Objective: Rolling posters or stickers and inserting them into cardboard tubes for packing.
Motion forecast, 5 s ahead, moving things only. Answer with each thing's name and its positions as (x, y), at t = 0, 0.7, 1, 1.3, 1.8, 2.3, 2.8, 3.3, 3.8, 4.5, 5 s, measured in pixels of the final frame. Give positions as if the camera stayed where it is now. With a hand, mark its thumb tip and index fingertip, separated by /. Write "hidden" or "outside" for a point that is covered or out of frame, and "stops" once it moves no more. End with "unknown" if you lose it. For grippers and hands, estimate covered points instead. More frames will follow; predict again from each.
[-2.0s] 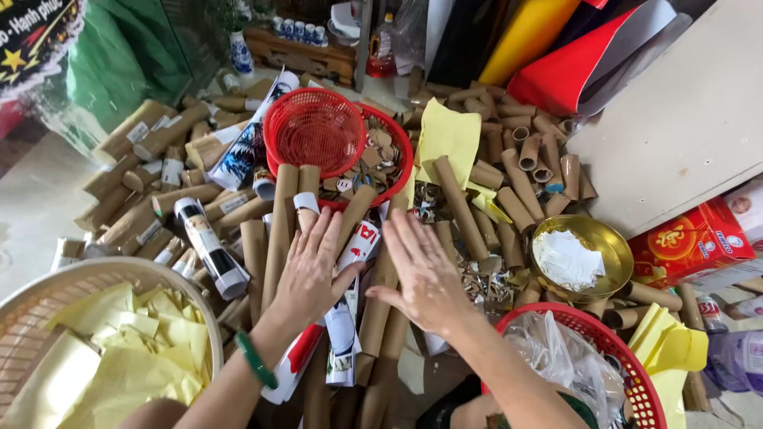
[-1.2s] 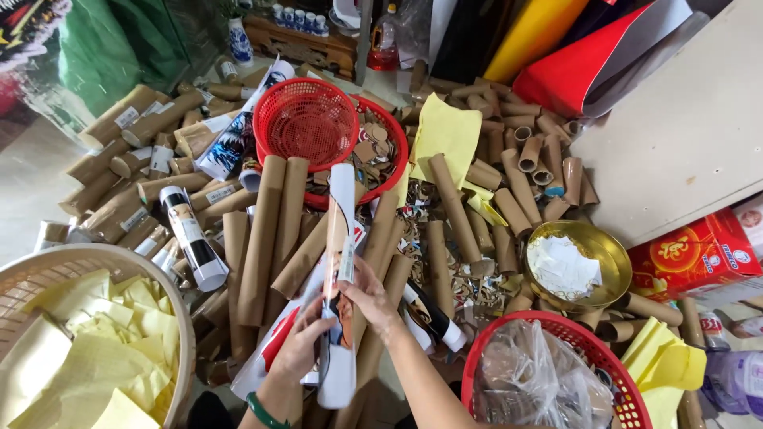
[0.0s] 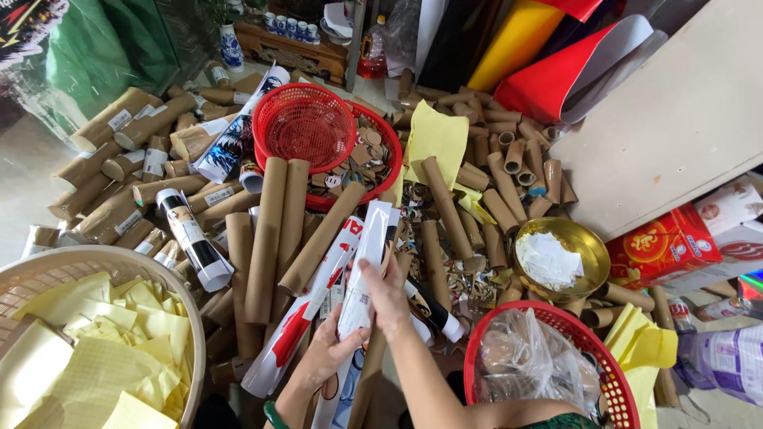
rolled cartoon character poster: (364, 280) (336, 221) (347, 237) (353, 243) (334, 276) (338, 295) (335, 300) (353, 307) (327, 282) (318, 275) (318, 275)
white shipping label: (356, 304) (330, 227) (348, 237) (354, 235) (329, 260) (337, 279) (337, 276) (355, 282) (368, 285) (361, 288) (336, 278)
long brown cardboard tube: (387, 249) (387, 249) (387, 249) (387, 249) (372, 273) (359, 309) (355, 310) (364, 311) stops
long brown cardboard tube: (322, 238) (335, 221) (339, 216) (315, 223) (311, 244) stops
left hand: (365, 333)/(349, 303) (330, 241)/(326, 243) (325, 256)/(306, 266) (331, 267)/(311, 256) (332, 289)/(324, 286) (333, 308)/(320, 296) (328, 311)/(318, 303) (332, 323)/(335, 316) (324, 307)/(308, 294) (354, 300)/(354, 299) (329, 275)/(325, 267)
right hand: (361, 261)/(367, 246) (348, 263)/(346, 257) (331, 266)/(349, 255) (342, 278)/(356, 263) (365, 310)/(370, 304) (348, 345)/(354, 331) (347, 343)/(351, 334) (375, 246)/(366, 247) (358, 282)/(364, 278) (366, 291)/(369, 284) (369, 293)/(367, 294)

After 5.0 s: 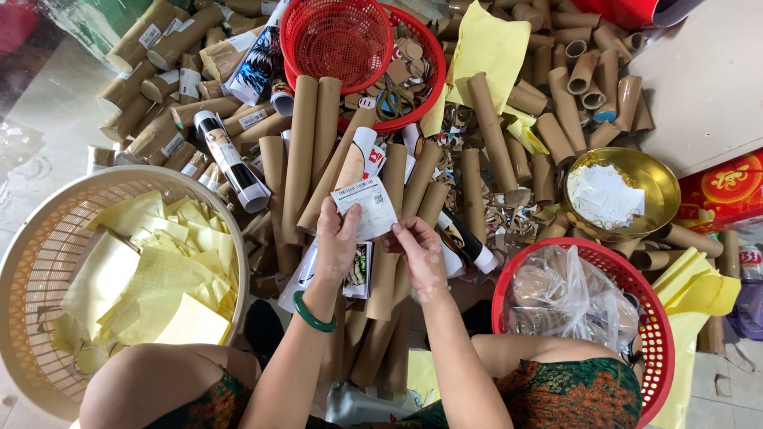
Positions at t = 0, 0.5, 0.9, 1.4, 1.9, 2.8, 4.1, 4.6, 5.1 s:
white shipping label: (365, 210) (361, 212) (363, 210) (396, 228) (396, 224) (352, 203) (396, 236) (397, 235) (408, 228)
long brown cardboard tube: (385, 247) (385, 247) (385, 247) (385, 247) (385, 247) (385, 247) (385, 247) (385, 247) (382, 190)
left hand: (357, 206)/(354, 198) (353, 207)/(351, 198) (352, 209)/(330, 189) (388, 230)/(390, 221) (389, 227)/(391, 220) (321, 202)/(322, 203) (378, 243)/(378, 231) (388, 267)/(377, 229) (386, 254)/(369, 226)
right hand: (399, 227)/(397, 228) (395, 238)/(392, 238) (393, 238)/(393, 240) (401, 227)/(401, 227) (399, 223)/(402, 220) (468, 219)/(471, 221) (401, 235)/(403, 231) (399, 231)/(407, 229) (411, 226)/(415, 222)

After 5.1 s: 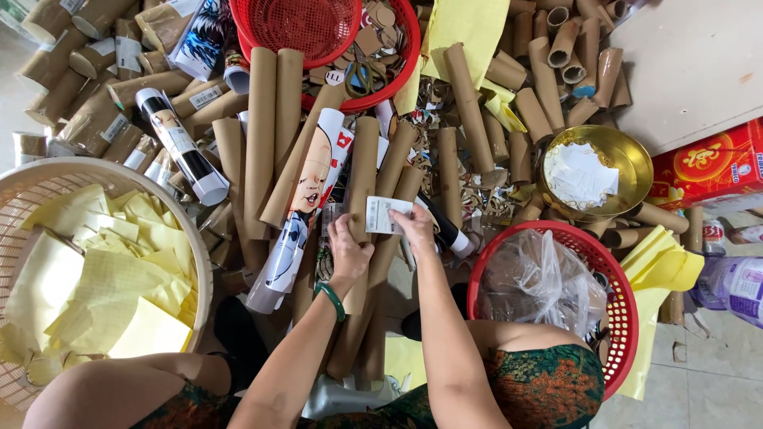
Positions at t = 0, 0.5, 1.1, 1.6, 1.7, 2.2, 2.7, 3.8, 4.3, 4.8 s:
rolled cartoon character poster: (300, 211) (300, 211) (300, 211) (300, 211) (300, 211) (300, 211) (300, 211) (342, 231) (363, 258) (320, 179)
white shipping label: (389, 216) (379, 210) (391, 205) (379, 212) (373, 220) (365, 231) (378, 232) hidden hidden hidden
long brown cardboard tube: (359, 209) (366, 203) (394, 192) (388, 191) (382, 198) (371, 212) (382, 233) (366, 238) stops
left hand: (366, 244)/(348, 215) (370, 241)/(351, 210) (378, 246)/(360, 201) (376, 222)/(354, 189) (374, 221)/(352, 190) (369, 214)/(362, 208) (356, 216)/(349, 219) (351, 227)/(352, 201) (365, 269)/(364, 226) (331, 175)/(325, 149)
right hand: (392, 213)/(396, 209) (381, 203)/(385, 197) (396, 203)/(399, 182) (388, 197)/(388, 182) (393, 200)/(390, 190) (386, 208)/(384, 186) (401, 210)/(399, 209) (369, 186)/(369, 182) (460, 110)/(456, 116) (398, 183)/(397, 178)

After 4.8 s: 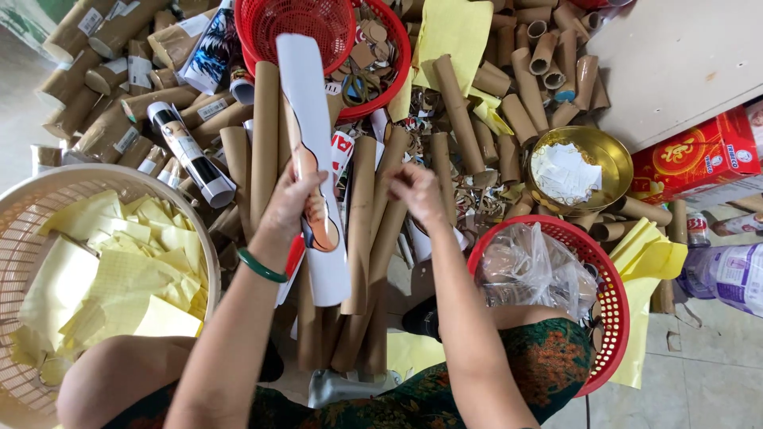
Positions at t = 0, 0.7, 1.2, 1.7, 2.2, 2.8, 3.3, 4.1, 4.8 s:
rolled cartoon character poster: (314, 173) (320, 189) (374, 186) (482, 198) (508, 211) (455, 179) (387, 205) (383, 215) (288, 126)
round gold tin with paper slips: (579, 169) (579, 169) (579, 169) (579, 169) (565, 177) (537, 173) (469, 206) (452, 211) (455, 213)
left hand: (324, 173)/(318, 150) (331, 193)/(327, 174) (388, 173)/(385, 170) (495, 189)/(489, 185) (522, 206)/(509, 197) (469, 177)/(457, 171) (403, 198)/(392, 189) (395, 205)/(386, 194) (286, 104)/(292, 110)
right hand: (389, 182)/(387, 177) (377, 183)/(377, 183) (397, 160)/(400, 159) (529, 158)/(529, 158) (501, 211)/(503, 210) (483, 206)/(477, 202) (426, 244)/(425, 241) (406, 242)/(414, 233) (415, 219)/(405, 216)

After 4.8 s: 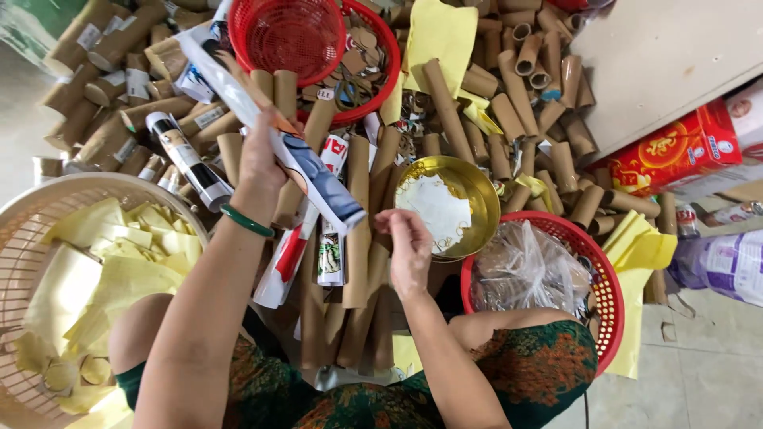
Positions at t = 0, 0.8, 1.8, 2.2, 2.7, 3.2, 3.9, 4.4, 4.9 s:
rolled cartoon character poster: (272, 129) (246, 151) (252, 157) (244, 152) (263, 147) (265, 154) (276, 164) (274, 164) (269, 167)
long brown cardboard tube: (358, 238) (358, 238) (358, 238) (358, 238) (358, 238) (358, 238) (358, 238) (350, 217) (356, 208)
left hand: (269, 107)/(275, 113) (238, 128)/(239, 130) (263, 141)/(261, 145) (257, 141)/(255, 143) (281, 146)/(277, 143) (283, 155)/(284, 154) (285, 164)/(282, 162) (275, 163)/(282, 161) (269, 160)/(272, 154)
right hand: (400, 216)/(390, 214) (348, 222)/(336, 214) (335, 255)/(333, 246) (341, 250)/(343, 244) (360, 228)/(361, 240) (354, 229)/(358, 240) (342, 235)/(342, 221) (347, 253)/(359, 235) (352, 252)/(368, 230)

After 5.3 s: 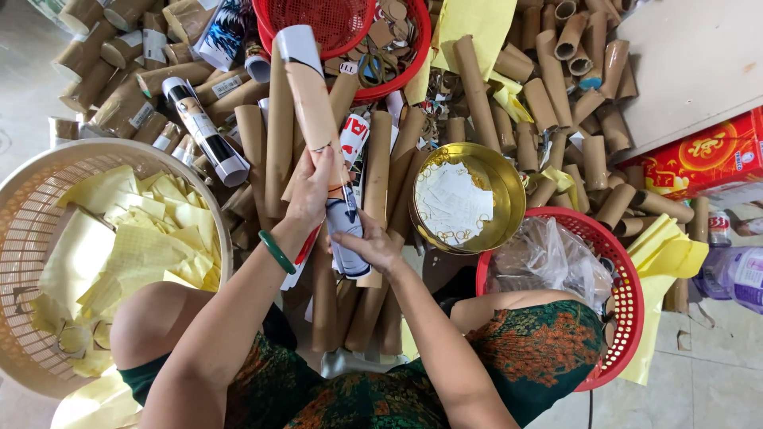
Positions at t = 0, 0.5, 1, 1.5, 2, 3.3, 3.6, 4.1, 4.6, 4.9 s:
rolled cartoon character poster: (323, 153) (285, 139) (99, 164) (64, 188) (59, 192) (398, 61) (545, 71) (466, 98) (375, 155) (315, 176)
large yellow paper sheet: (143, 256) (143, 256) (143, 256) (143, 256) (168, 212) (479, 90) (705, 130) (621, 210) (379, 237) (357, 238)
left hand: (328, 149)/(331, 141) (310, 144)/(300, 137) (125, 170)/(92, 160) (110, 198)/(83, 199) (98, 195)/(79, 189) (414, 62)/(420, 53) (573, 67)/(570, 61) (463, 137)/(482, 110) (338, 227)/(340, 156) (309, 213)/(299, 177)
right hand: (340, 233)/(349, 214) (303, 240)/(315, 205) (177, 250)/(172, 219) (233, 211)/(219, 188) (205, 172)/(204, 175) (540, 31)/(531, 32) outside (642, 112)/(649, 110) (345, 185)/(346, 168) (369, 203)/(365, 175)

